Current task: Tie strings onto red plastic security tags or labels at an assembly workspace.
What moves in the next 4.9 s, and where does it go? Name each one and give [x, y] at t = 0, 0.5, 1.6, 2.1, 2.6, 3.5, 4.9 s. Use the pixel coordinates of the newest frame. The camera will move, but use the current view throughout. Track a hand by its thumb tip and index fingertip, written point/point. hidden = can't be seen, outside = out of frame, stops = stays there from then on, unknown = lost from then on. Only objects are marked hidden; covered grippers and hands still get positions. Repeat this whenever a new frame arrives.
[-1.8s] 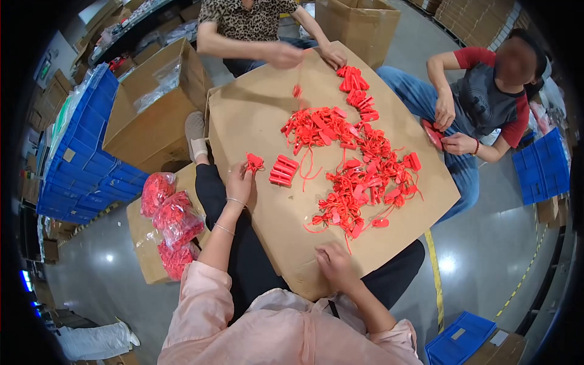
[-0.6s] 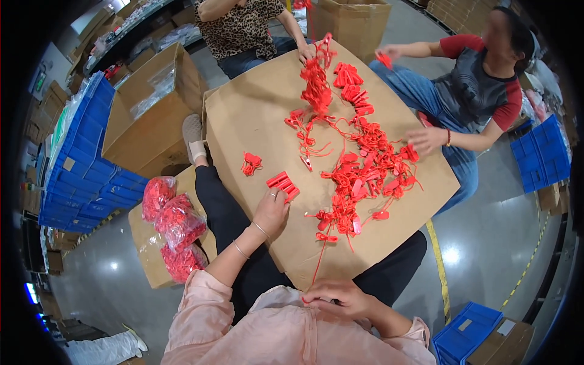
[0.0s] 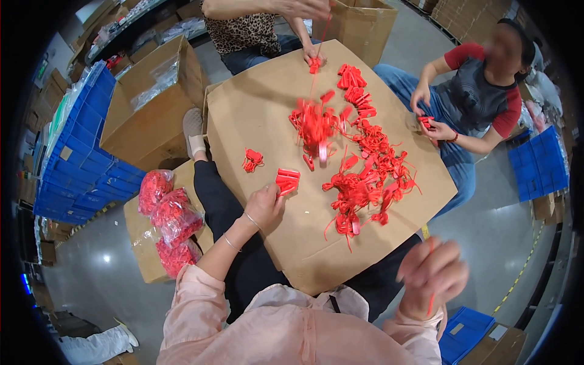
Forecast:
row of red plastic clips: [287, 182] [289, 186] [296, 210] [298, 216] [300, 217] [302, 209] [289, 183]
red cord with attached clip: [364, 216] [427, 158] [310, 220] [309, 226] stops
left hand: [282, 197]/[277, 192] [283, 200]/[278, 195] [288, 210]/[286, 209] [291, 216]/[290, 213] [294, 215]/[294, 213] [293, 210]/[292, 208] [283, 184]/[284, 181]
right hand: [429, 290]/[425, 286] [528, 154]/[528, 134] [311, 221]/[312, 217] [310, 220]/[312, 217] unknown

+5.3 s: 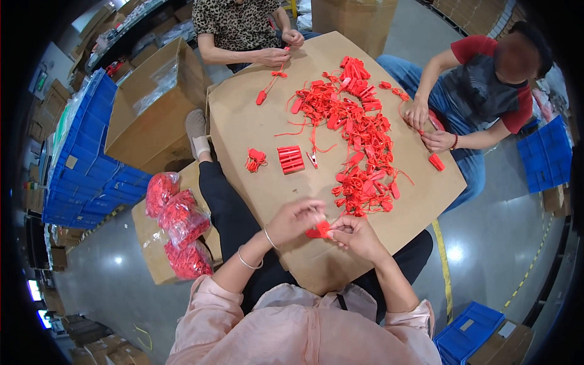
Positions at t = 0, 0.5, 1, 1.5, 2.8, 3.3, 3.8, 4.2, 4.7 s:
red cord with attached clip: [315, 233] [314, 231] [320, 235] [318, 254] [318, 233] [319, 234] [319, 235] [322, 245] [307, 241]
red plastic clip: [324, 228] [321, 219] [339, 227] [337, 246] [325, 236] [328, 242] [326, 243] [331, 253] [328, 233]
left hand: [319, 216]/[323, 210] [322, 211]/[321, 213] [319, 229]/[316, 232] [330, 239]/[334, 242] [324, 233]/[326, 230] [324, 234]/[326, 231] [323, 230]/[326, 229] [332, 241]/[330, 246] [318, 220]/[319, 225]
right hand: [329, 232]/[330, 233] [343, 227]/[340, 223] [357, 219]/[357, 216] [338, 226]/[337, 224] [333, 235]/[335, 230] [333, 235]/[333, 230] [333, 231]/[332, 229] [332, 227]/[328, 227] [335, 240]/[334, 233]

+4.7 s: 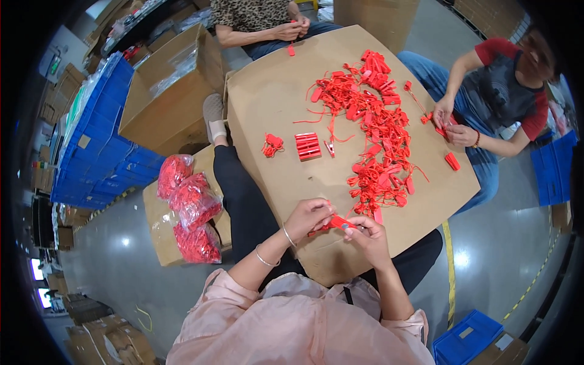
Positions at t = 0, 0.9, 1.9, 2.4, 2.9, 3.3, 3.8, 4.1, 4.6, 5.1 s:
red cord with attached clip: [319, 229] [323, 228] [334, 221] [334, 219] [336, 217] [330, 234] [337, 222] [339, 225] [337, 226] [295, 153]
red plastic clip: [341, 223] [348, 230] [348, 212] [347, 210] [341, 206] [320, 197] [319, 219] [321, 221] [322, 220] [280, 156]
left hand: [333, 209]/[333, 214] [339, 224]/[338, 228] [337, 213]/[341, 212] [340, 212]/[341, 199] [338, 210]/[342, 197] [315, 201]/[319, 191] [325, 223]/[328, 219] [327, 226]/[328, 221] [326, 224]/[330, 218] [286, 154]/[286, 151]
right hand: [348, 230]/[348, 222] [356, 235]/[355, 227] [359, 210]/[355, 204] [354, 212]/[355, 205] [329, 228]/[327, 224] [334, 247]/[328, 238] [346, 210]/[346, 208] [348, 212]/[350, 214] [344, 212]/[345, 215] [328, 231]/[322, 228]

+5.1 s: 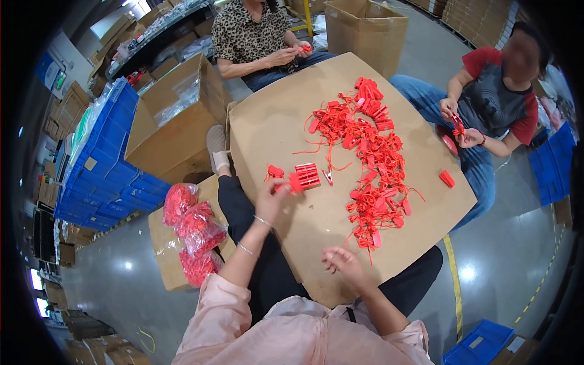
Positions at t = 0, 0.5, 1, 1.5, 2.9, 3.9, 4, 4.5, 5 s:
red cord with attached clip: [295, 183] [284, 170] [275, 158] stops
red plastic clip: [281, 187] [273, 173] [266, 161] stops
red cord with attached clip: [328, 176] [328, 176] [329, 172] [332, 183] [332, 218] stops
red plastic clip: hidden hidden hidden hidden [332, 248] [333, 250] [333, 250] [336, 242] [345, 248]
left hand: [287, 185]/[286, 182] [283, 156]/[282, 152] [313, 174]/[304, 169] [309, 176]/[304, 172] [327, 251]/[335, 242] [332, 253]/[342, 244] [333, 254]/[342, 244] [335, 247]/[342, 238] [344, 233]/[351, 233]
right hand: [329, 255]/[323, 253] [345, 204]/[346, 198] [344, 170]/[345, 171] [338, 248]/[330, 244] [345, 251]/[346, 250] [341, 257]/[342, 253] [341, 257]/[342, 253] [339, 253]/[346, 249] [357, 237]/[351, 234]

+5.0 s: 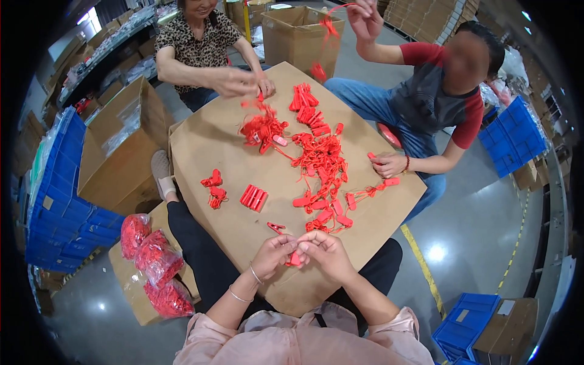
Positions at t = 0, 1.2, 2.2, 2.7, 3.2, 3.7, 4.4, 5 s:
red cord with attached clip: [278, 230] [278, 238] [282, 263] [292, 261] [293, 264] [290, 257] [281, 246] [281, 245]
red plastic clip: [296, 257] [303, 239] [304, 254] [299, 239] [303, 242] [302, 241] [300, 251] [301, 256]
right hand: [304, 245]/[298, 242] [314, 245]/[313, 241] [308, 243]/[304, 242] [300, 246]/[302, 244] [304, 253]/[305, 250] [305, 251]/[307, 248] [307, 247]/[308, 244] [306, 250]/[304, 248]

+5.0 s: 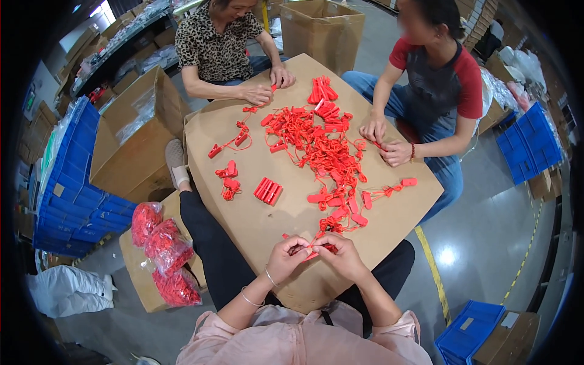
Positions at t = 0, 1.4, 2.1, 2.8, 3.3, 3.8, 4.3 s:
red cord with attached clip: [292, 242] [289, 242] [291, 244] [293, 270] [300, 258] [297, 260] [295, 258]
red plastic clip: [312, 255] [300, 262] [312, 274] [312, 274] [309, 248] [303, 242] [288, 234]
left hand: [309, 250]/[309, 248] [297, 243]/[301, 246] [300, 266]/[302, 267] [298, 263]/[300, 261] [300, 247]/[301, 242] [302, 244]/[301, 235] [286, 236]/[286, 228]
right hand: [318, 248]/[315, 247] [313, 262]/[310, 257] [323, 271]/[319, 269] [323, 266]/[319, 265] [318, 249]/[316, 241] [312, 246]/[311, 238] [292, 265]/[295, 253]

